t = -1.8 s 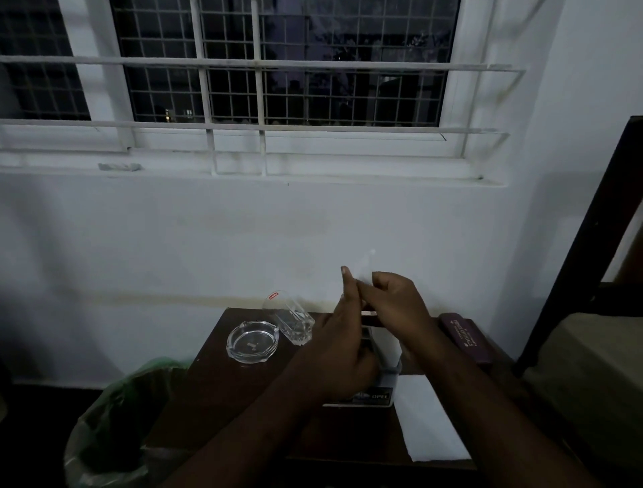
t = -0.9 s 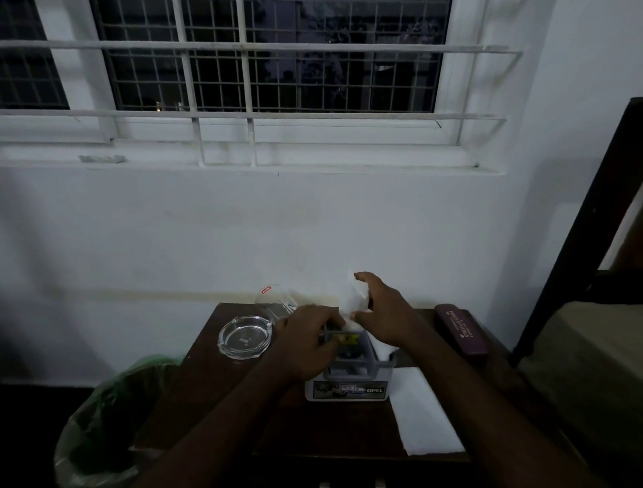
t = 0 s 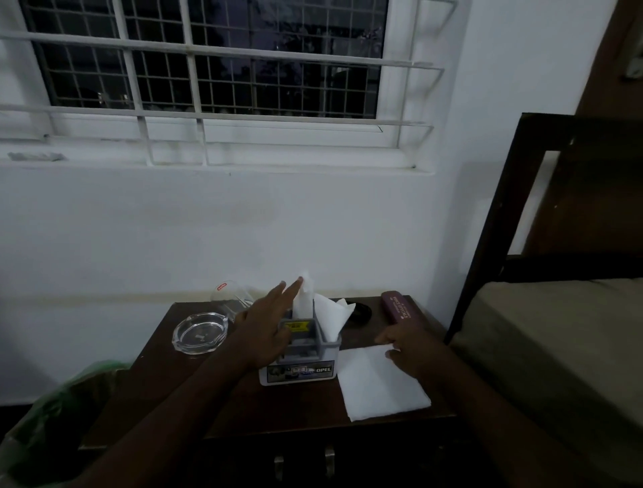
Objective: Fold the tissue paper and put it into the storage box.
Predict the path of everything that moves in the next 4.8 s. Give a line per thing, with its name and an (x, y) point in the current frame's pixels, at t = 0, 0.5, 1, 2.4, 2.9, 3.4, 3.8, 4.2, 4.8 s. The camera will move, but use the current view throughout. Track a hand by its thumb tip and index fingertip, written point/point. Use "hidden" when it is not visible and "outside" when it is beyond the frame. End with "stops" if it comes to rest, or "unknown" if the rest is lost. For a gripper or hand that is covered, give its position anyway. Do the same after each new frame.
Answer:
white tissue paper: (380, 382) (385, 383) (393, 392) (327, 321) (254, 271) (277, 279) (279, 273) stops
grey plastic storage box: (302, 357) (302, 357) (302, 357) (302, 357) (302, 357) (302, 357) (299, 351) (300, 343) (298, 304)
left hand: (287, 328)/(298, 281) (363, 370)/(373, 345) (372, 476)/(378, 402) (319, 351)/(296, 300) (250, 322)/(252, 299) (289, 332)/(282, 299) (305, 375)/(294, 340) (295, 401)/(272, 322) (293, 345)/(274, 290)
right hand: (388, 356)/(374, 344) (394, 362)/(387, 353) (412, 381)/(394, 357) (326, 316)/(326, 303) (313, 319)/(331, 288) (319, 328)/(334, 298) (325, 366)/(326, 343) (314, 397)/(322, 319) (320, 341)/(320, 289)

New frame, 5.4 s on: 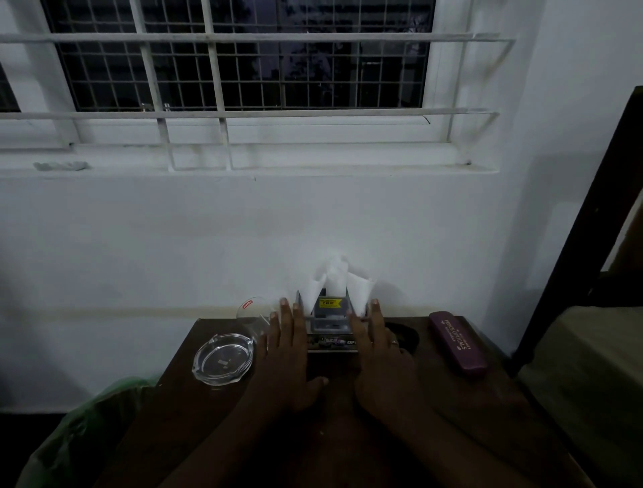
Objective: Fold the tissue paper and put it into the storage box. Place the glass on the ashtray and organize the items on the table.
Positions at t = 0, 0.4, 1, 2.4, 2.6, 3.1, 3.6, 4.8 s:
clear drinking glass with red label: (256, 317) (256, 317) (256, 317) (269, 333) (261, 328) (230, 289) (243, 306) (250, 305)
round glass ashtray: (223, 359) (223, 359) (239, 366) (227, 359) (227, 357) (233, 345) (238, 337) (241, 336)
left hand: (336, 371)/(297, 304) (310, 343)/(294, 356) (266, 379)/(256, 359) (238, 373)/(196, 336) (237, 373)/(197, 338) (245, 361)/(203, 327) (242, 332)/(224, 330) (258, 340)/(220, 325)
right hand: (359, 373)/(355, 314) (370, 360)/(377, 341) (377, 371)/(403, 333) (239, 334)/(263, 305) (229, 329)/(255, 296) (196, 294)/(235, 254) (211, 312)/(248, 277) (333, 345)/(390, 312)

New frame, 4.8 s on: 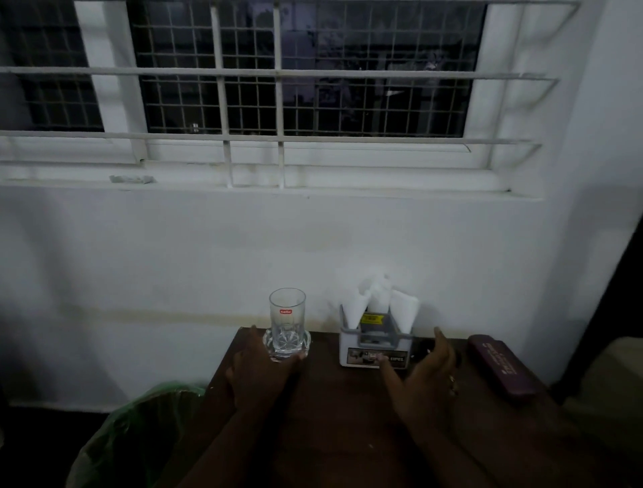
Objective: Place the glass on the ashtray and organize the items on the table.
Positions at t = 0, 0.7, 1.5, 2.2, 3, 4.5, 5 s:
round glass ashtray: (286, 346) (297, 343) stops
maroon glasses case: (501, 366) (501, 366) (501, 366) (501, 366) (495, 360) (484, 354) (484, 354)
left hand: (306, 350)/(266, 333) (323, 349)/(271, 320) (370, 378)/(331, 326) (372, 382)/(328, 332) (373, 381)/(330, 330) (372, 381)/(332, 333) (342, 364)/(285, 334)
right hand: (380, 360)/(437, 331) (377, 356)/(412, 334) (389, 364)/(423, 332) (414, 363)/(428, 338) (492, 377)/(515, 350) (374, 390)/(389, 345) (454, 368)/(480, 341)

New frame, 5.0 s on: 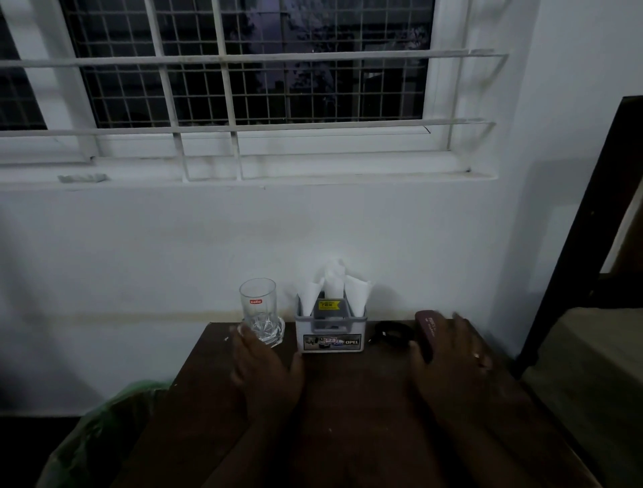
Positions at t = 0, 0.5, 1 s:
right hand: (413, 348)/(437, 320) (425, 353)/(446, 328) (421, 346)/(447, 323)

